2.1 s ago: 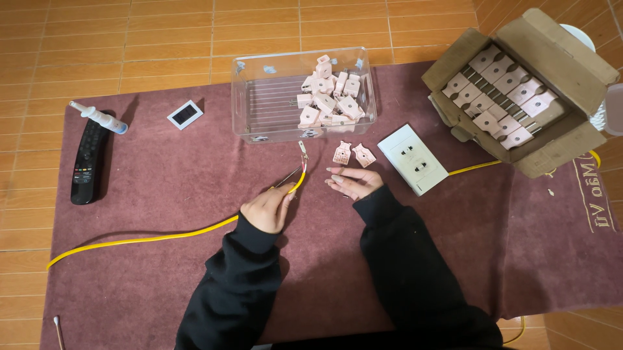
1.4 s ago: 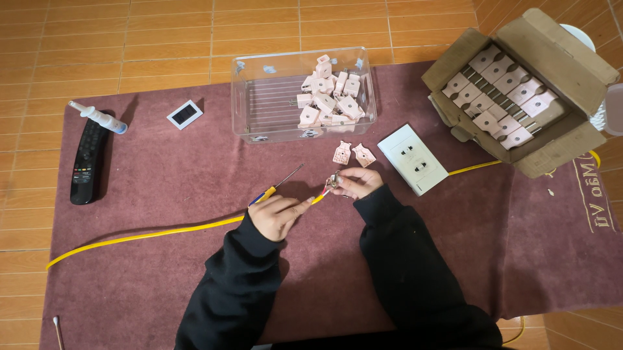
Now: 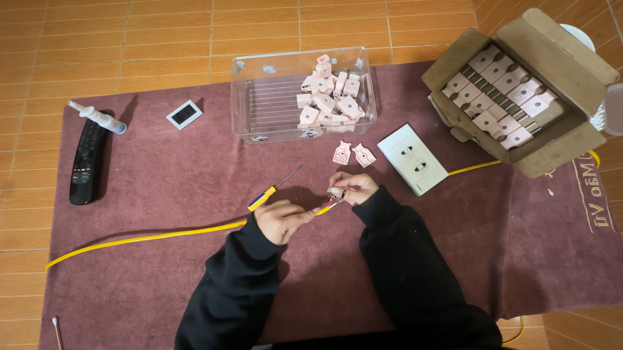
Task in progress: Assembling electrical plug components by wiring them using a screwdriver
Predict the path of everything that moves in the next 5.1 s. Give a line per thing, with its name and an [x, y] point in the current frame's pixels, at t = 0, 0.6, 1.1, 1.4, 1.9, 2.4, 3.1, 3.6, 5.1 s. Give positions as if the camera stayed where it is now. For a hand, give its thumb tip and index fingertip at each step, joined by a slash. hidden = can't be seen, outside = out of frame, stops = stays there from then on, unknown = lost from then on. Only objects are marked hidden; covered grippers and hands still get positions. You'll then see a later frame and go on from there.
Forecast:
yellow and blue screwdriver: [274, 189] [274, 189] [274, 189] [274, 189] [271, 182] [282, 199] [285, 200] [288, 195] [266, 177]
left hand: [303, 216]/[315, 214] [304, 218]/[315, 216] [307, 222]/[315, 211] [275, 207]/[277, 178] [252, 177]/[259, 171] [274, 195]/[278, 200] [273, 199]/[279, 200] [287, 203]/[287, 184] [300, 205]/[301, 199]
right hand: [333, 188]/[332, 187] [333, 193]/[331, 191] [333, 186]/[331, 182] [330, 183]/[328, 179] [329, 183]/[326, 180] [330, 182]/[328, 177] [331, 178]/[330, 175] [333, 176]/[332, 172] [329, 175]/[333, 165]

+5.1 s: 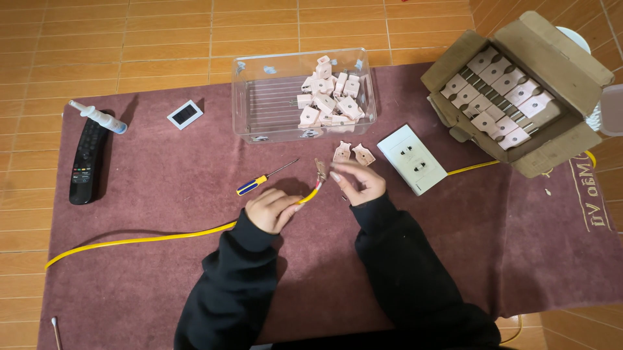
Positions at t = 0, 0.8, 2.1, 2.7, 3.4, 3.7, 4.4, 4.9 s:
pink plug shell half: [342, 153] [339, 163] [334, 175] [341, 169] [340, 175] [354, 165] [333, 172] [330, 174]
right hand: [329, 176]/[333, 166] [330, 174]/[338, 172] [328, 180]/[328, 166] [335, 172]/[337, 161] [334, 174]/[332, 167] [342, 167]/[341, 160] [327, 177]/[325, 165] [328, 177]/[325, 172]

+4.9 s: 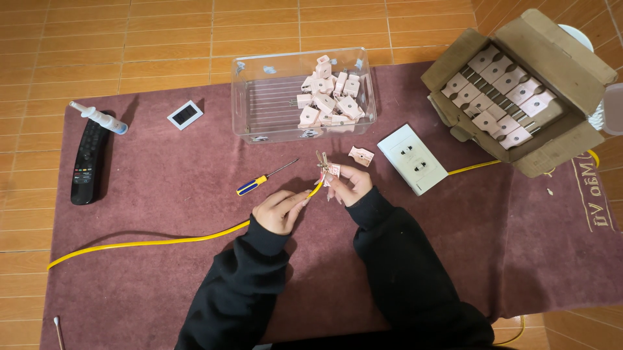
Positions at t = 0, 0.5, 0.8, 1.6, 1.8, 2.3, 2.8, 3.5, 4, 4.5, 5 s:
pink plug shell half: [331, 173] [329, 172] [330, 172] [329, 176] [324, 180] [306, 201] [326, 179] [321, 181] [308, 194] [315, 187] [310, 192]
pink plug shell half: [361, 156] [361, 156] [361, 156] [361, 156] [361, 156] [361, 156] [361, 156] [316, 169] [291, 188] [280, 191] [285, 190]
left hand: [304, 202]/[309, 196] [301, 199]/[307, 195] [301, 201]/[307, 197] [304, 203]/[308, 199] [307, 206]/[311, 200] [297, 198]/[302, 192] [289, 188]/[285, 177] [301, 196]/[301, 181] [295, 196]/[291, 173] [287, 190]/[280, 175] [303, 207]/[283, 175]
right hand: [329, 176]/[325, 170] [330, 178]/[326, 162] [330, 178]/[325, 161] [326, 176]/[324, 166] [319, 178]/[316, 169] [305, 201]/[301, 199] [321, 180]/[318, 185] [319, 182]/[318, 176] [304, 198]/[302, 197] [311, 186]/[305, 180] [308, 189]/[303, 187]

